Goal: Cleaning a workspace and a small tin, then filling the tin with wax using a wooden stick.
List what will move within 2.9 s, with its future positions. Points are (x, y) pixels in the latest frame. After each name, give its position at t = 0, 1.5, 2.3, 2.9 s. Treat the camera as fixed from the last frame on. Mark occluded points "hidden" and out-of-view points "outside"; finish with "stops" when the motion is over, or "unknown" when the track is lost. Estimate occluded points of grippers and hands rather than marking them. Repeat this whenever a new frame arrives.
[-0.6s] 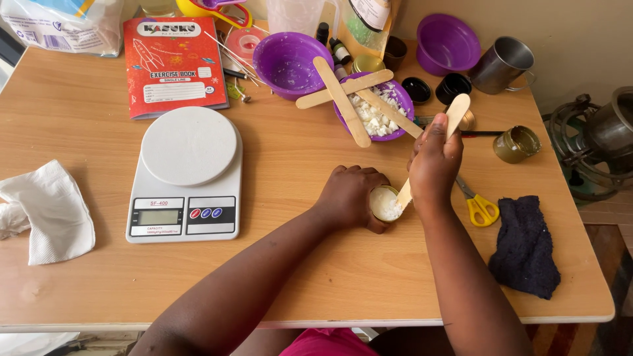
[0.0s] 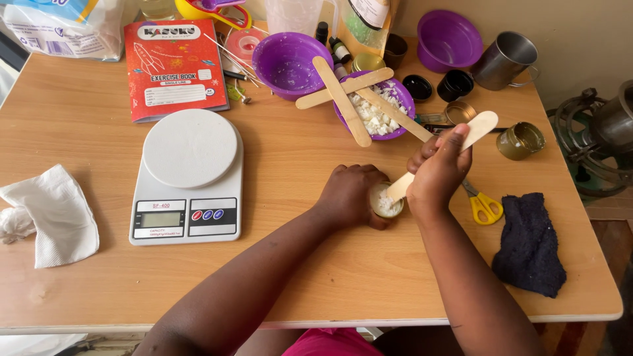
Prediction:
wide wooden craft stick: (440, 157) (435, 158) (433, 151) (457, 155)

